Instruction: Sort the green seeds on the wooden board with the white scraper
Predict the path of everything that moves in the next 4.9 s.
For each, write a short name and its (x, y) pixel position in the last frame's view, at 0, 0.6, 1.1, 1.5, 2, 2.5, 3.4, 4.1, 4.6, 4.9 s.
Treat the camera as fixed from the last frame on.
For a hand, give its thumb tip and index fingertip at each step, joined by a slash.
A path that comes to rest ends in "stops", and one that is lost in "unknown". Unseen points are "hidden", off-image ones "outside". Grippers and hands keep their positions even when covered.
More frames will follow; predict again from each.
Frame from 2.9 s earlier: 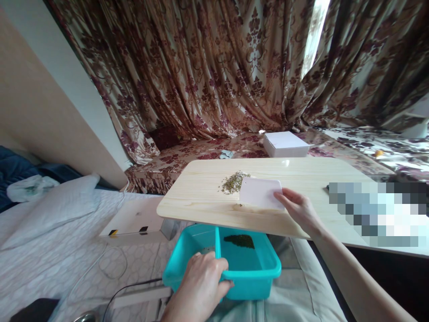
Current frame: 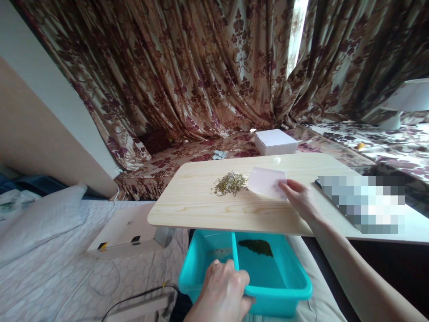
white plastic scraper: (267, 183) (263, 186) (266, 188) (264, 187) (267, 187) (265, 190) (261, 190) (261, 186) (264, 189) (268, 196)
right hand: (278, 183)/(276, 184) (276, 185)/(273, 185) (279, 187)/(275, 186) (275, 186)/(273, 186) (279, 187)/(276, 186) (278, 189)/(275, 189) (273, 188)/(269, 188) (273, 185)/(270, 185) (277, 189)/(274, 189) (280, 195)/(278, 194)

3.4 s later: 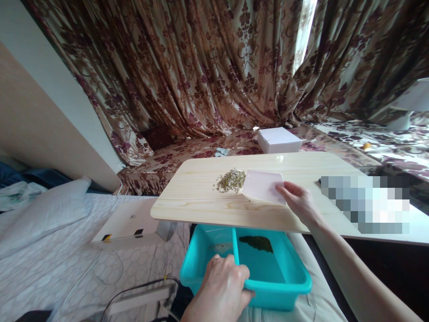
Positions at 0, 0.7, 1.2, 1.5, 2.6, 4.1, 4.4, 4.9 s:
white plastic scraper: (263, 187) (264, 183) (267, 187) (271, 193) (263, 189) (259, 188) (256, 194) (263, 194)
teal two-compartment tub: (244, 265) (244, 264) (243, 264) (243, 263) (243, 265) (241, 265) (240, 265) (229, 263)
left hand: (251, 292)/(245, 290) (251, 292)/(245, 289) (249, 293)/(245, 284) (249, 292)/(245, 285) (250, 293)/(244, 287) (247, 292)/(243, 291) (247, 294)/(243, 289) (235, 286)/(230, 288)
right hand: (276, 186)/(272, 186) (276, 183)/(273, 183) (280, 186)/(277, 186) (284, 192)/(281, 192) (275, 188)/(273, 189) (271, 187)/(267, 188) (269, 190)/(265, 194) (277, 192)/(273, 193)

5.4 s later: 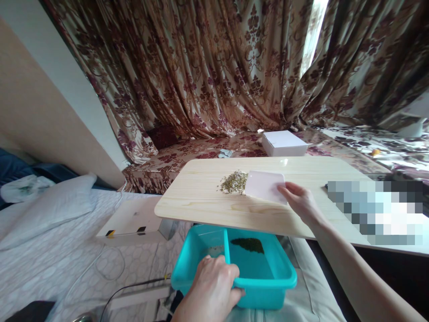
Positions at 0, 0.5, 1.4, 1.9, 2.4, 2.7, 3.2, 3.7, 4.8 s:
white plastic scraper: (265, 187) (263, 189) (255, 205) (271, 192) (270, 191) (265, 188) (262, 188) (260, 188) (258, 193)
teal two-compartment tub: (234, 265) (234, 266) (231, 265) (249, 270) (246, 267) (246, 266) (244, 267) (243, 267) (219, 261)
left hand: (240, 289)/(234, 291) (240, 289)/(234, 291) (235, 287)/(230, 288) (252, 297)/(248, 294) (251, 298)/(247, 293) (251, 296)/(247, 293) (251, 296)/(245, 293) (249, 296)/(244, 292) (225, 282)/(221, 282)
right hand: (276, 186)/(274, 186) (275, 187)/(271, 188) (267, 200)/(262, 203) (285, 193)/(282, 192) (283, 192)/(280, 192) (278, 187)/(274, 187) (273, 188)/(270, 189) (271, 188)/(268, 188) (270, 193)/(265, 192)

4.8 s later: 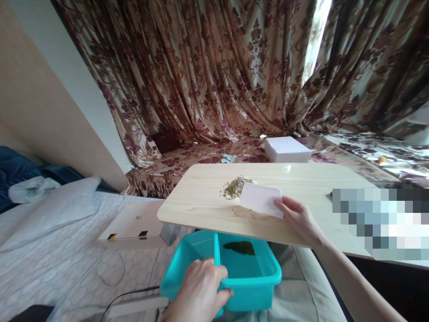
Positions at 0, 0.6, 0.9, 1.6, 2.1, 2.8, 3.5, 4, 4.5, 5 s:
white plastic scraper: (261, 199) (238, 212) (266, 198) (274, 193) (269, 191) (266, 194) (264, 195) (263, 196) stops
teal two-compartment tub: (222, 269) (211, 267) (229, 271) (244, 274) stops
left hand: (228, 292)/(223, 291) (216, 283)/(212, 284) (235, 292)/(228, 293) (247, 303)/(243, 302) (248, 303)/(244, 300) (249, 302)/(244, 300) (247, 302)/(243, 301) stops
right hand: (273, 200)/(268, 199) (250, 213)/(243, 211) (280, 203)/(275, 202) (286, 194)/(283, 193) (281, 191)/(277, 191) (277, 193)/(274, 193) (275, 193)/(273, 194) (275, 194)/(272, 195) (273, 194)/(270, 195) (272, 194)/(268, 194)

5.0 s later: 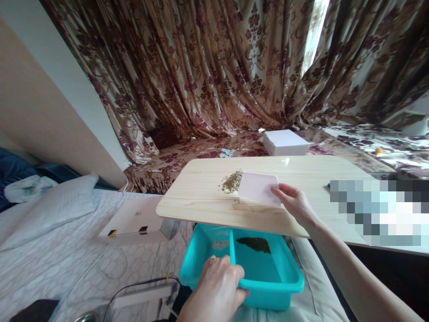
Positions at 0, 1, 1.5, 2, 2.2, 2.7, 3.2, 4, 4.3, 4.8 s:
white plastic scraper: (259, 189) (257, 191) (256, 193) (252, 192) (249, 196) (274, 195) (270, 188) (264, 189) stops
teal two-compartment tub: (240, 264) (234, 263) (229, 263) (227, 261) (221, 258) (241, 265) stops
left hand: (244, 289)/(240, 291) (239, 287)/(234, 288) (232, 284)/(228, 285) (230, 280)/(226, 283) (227, 278)/(222, 279) (243, 289)/(239, 287) (249, 294)/(245, 286) stops
right hand: (270, 186)/(267, 187) (269, 189)/(264, 189) (270, 192)/(265, 193) (264, 191)/(260, 192) (262, 195)/(256, 196) (290, 197)/(283, 196) (283, 190)/(280, 190) (276, 187)/(272, 188) stops

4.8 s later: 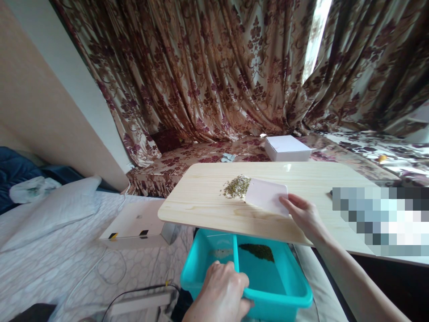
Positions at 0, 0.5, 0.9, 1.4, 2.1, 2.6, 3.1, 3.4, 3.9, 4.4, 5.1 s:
white plastic scraper: (267, 197) (268, 198) (264, 195) (268, 199) (265, 196) (264, 196) (262, 193) (261, 194) (262, 195) (255, 203) (264, 196)
teal two-compartment tub: (245, 273) (245, 273) (244, 273) (244, 273) (244, 274) (243, 273) (243, 273) (243, 273) (238, 270) (228, 267) (250, 275)
left hand: (249, 301)/(245, 297) (248, 301)/(245, 295) (250, 302)/(245, 297) (248, 304)/(243, 298) (248, 303)/(244, 299) (249, 302)/(244, 297) (247, 301)/(243, 300) (247, 299)/(242, 299) (244, 296)/(237, 298) (234, 289)/(228, 290) (254, 301)/(248, 299)
right hand: (279, 196)/(276, 196) (281, 197)/(278, 197) (276, 196)/(272, 196) (280, 199)/(277, 199) (277, 197)/(274, 197) (276, 196)/(274, 196) (273, 193)/(269, 193) (272, 193)/(268, 193) (274, 195)/(270, 195) (269, 202)/(263, 202) (275, 197)/(272, 197)

